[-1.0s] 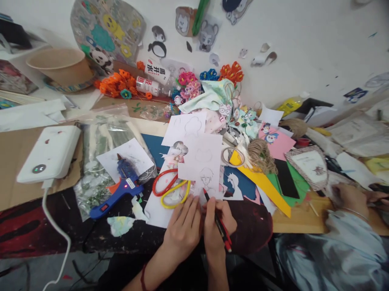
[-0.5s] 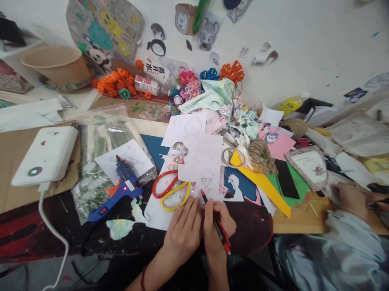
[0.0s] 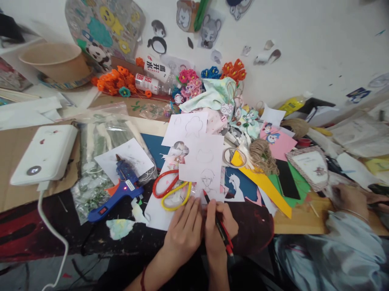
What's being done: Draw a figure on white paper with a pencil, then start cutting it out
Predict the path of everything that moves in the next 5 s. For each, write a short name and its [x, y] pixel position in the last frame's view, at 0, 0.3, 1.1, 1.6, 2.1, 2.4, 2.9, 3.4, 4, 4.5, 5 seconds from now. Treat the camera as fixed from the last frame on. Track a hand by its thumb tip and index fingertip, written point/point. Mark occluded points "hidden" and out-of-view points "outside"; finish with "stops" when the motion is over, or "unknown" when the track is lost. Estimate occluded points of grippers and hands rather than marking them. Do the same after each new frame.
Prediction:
red and black pencil: [218, 222] [218, 223] [219, 224] [218, 223] [222, 227] [241, 213] [241, 212] [243, 211] [244, 211] [268, 221] [274, 231]
left hand: [198, 219]/[202, 207] [198, 220]/[202, 207] [199, 220]/[202, 207] [199, 220]/[202, 207] [200, 219]/[202, 208] [201, 217]/[203, 206] [201, 217]/[203, 206] [201, 217]/[203, 207] [201, 218]/[203, 206] [201, 219]/[205, 209] [200, 231]/[207, 228]
right hand: [212, 200]/[208, 213] [211, 202]/[205, 213] [210, 202]/[208, 218] [211, 201]/[209, 217] [216, 204]/[212, 218] [228, 193]/[230, 195] [226, 190]/[225, 205] [228, 191]/[227, 206] [229, 192]/[228, 207] [260, 198]/[257, 212] [275, 211]/[264, 220]

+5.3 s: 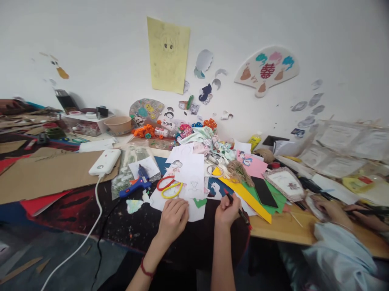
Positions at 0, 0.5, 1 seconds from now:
left hand: [185, 208]/[191, 207] [186, 197]/[189, 200] [182, 209]/[187, 205]

